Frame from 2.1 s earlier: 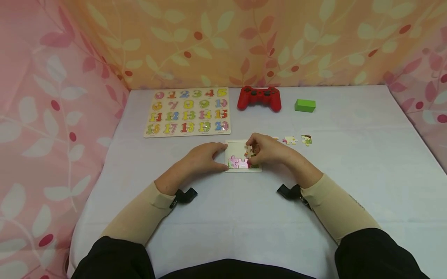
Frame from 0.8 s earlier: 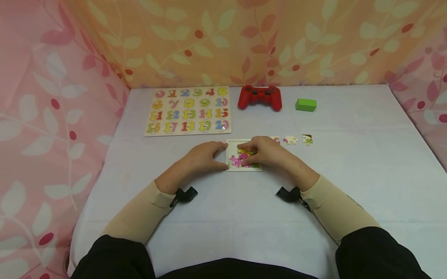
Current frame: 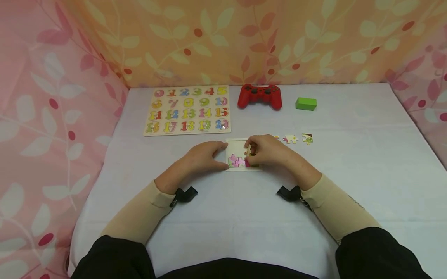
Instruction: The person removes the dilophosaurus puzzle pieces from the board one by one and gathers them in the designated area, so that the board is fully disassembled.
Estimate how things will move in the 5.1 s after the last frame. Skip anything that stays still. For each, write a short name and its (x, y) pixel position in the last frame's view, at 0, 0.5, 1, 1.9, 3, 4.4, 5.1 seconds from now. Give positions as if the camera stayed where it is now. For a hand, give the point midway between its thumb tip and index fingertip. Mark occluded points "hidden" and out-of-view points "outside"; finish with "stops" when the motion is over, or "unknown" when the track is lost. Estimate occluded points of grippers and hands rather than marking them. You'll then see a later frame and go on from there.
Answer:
yellow and pink center puzzle piece: (249, 151) (245, 153) (242, 153) (243, 151) (247, 153) (259, 142) (270, 143)
right hand: (246, 156) (241, 154) (239, 154) (241, 153) (245, 155) (260, 145) (272, 138)

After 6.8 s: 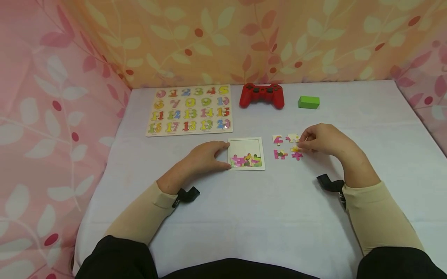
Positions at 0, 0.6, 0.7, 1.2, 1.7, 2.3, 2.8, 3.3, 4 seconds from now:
green, yellow and white edge puzzle piece: (251, 158) (251, 158) (251, 158) (251, 158) (252, 157) (250, 156) (271, 142) (295, 135) (309, 142)
right hand: (300, 146) (285, 134) (280, 136) (252, 156) (250, 161) (251, 159) (271, 144) (296, 136) (309, 142)

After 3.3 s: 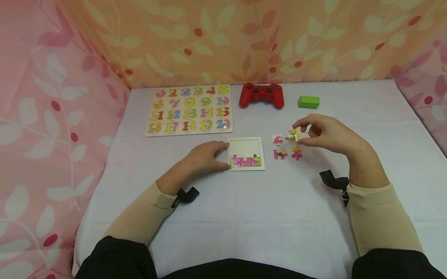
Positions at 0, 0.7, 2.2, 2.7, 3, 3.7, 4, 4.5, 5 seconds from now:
green, yellow and white edge puzzle piece: (295, 135) (309, 142) (313, 153) stops
right hand: (296, 136) (309, 143) (313, 140) (286, 137) (259, 144) (233, 162) stops

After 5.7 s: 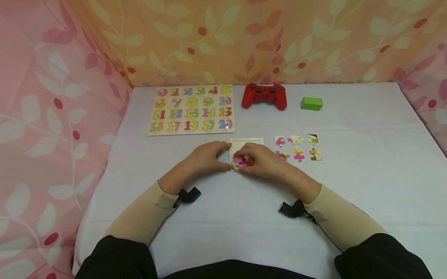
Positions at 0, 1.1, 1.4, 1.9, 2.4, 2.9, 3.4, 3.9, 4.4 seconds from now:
pink and green corner puzzle piece: (238, 164) (282, 157) (285, 166) (284, 170) stops
right hand: (235, 164) (282, 159) (285, 168) (284, 171) (285, 154) (255, 148) (243, 165) stops

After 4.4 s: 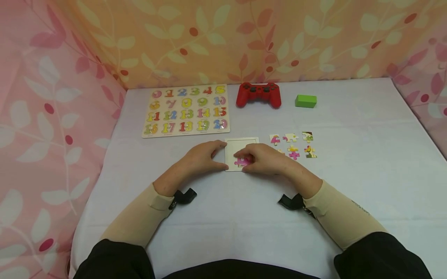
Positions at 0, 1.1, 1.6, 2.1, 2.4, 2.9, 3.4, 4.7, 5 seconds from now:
mostly pink edge puzzle piece: (242, 162) (243, 158) (245, 158) (261, 150) (279, 153) (296, 162) (299, 168) (300, 170) hidden
right hand: (238, 164) (241, 162) (242, 162) (261, 154) (279, 155) (295, 164) (298, 171) (258, 149) (248, 159)

